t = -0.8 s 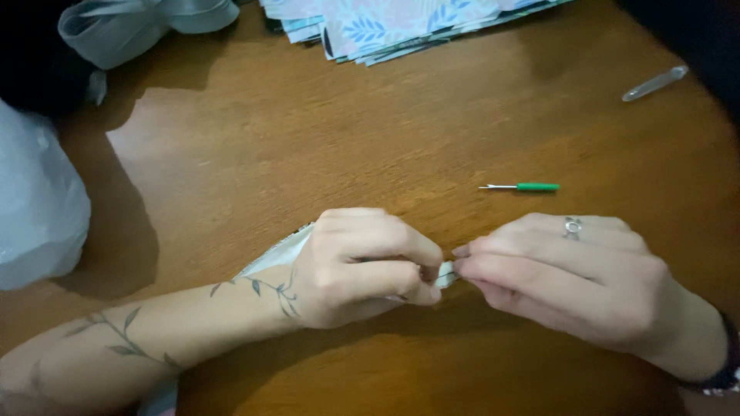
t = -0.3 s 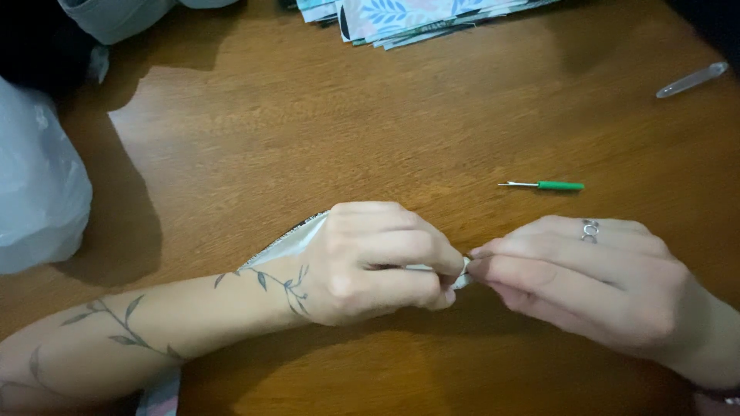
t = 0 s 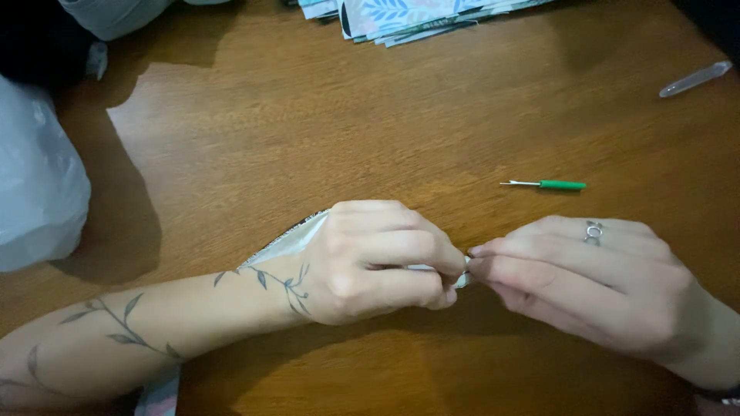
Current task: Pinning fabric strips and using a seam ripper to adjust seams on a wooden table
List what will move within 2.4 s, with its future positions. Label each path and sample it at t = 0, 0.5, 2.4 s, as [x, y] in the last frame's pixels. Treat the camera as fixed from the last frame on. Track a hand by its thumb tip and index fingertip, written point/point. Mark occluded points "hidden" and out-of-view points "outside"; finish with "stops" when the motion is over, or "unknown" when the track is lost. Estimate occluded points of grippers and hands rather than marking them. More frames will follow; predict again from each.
light patterned fabric strip: [295, 239] [292, 240] [458, 281]
left hand: [455, 285]/[436, 293] [453, 285]/[440, 288] [503, 277]/[508, 275]
right hand: [493, 287]/[487, 269] [495, 273]/[499, 255] outside

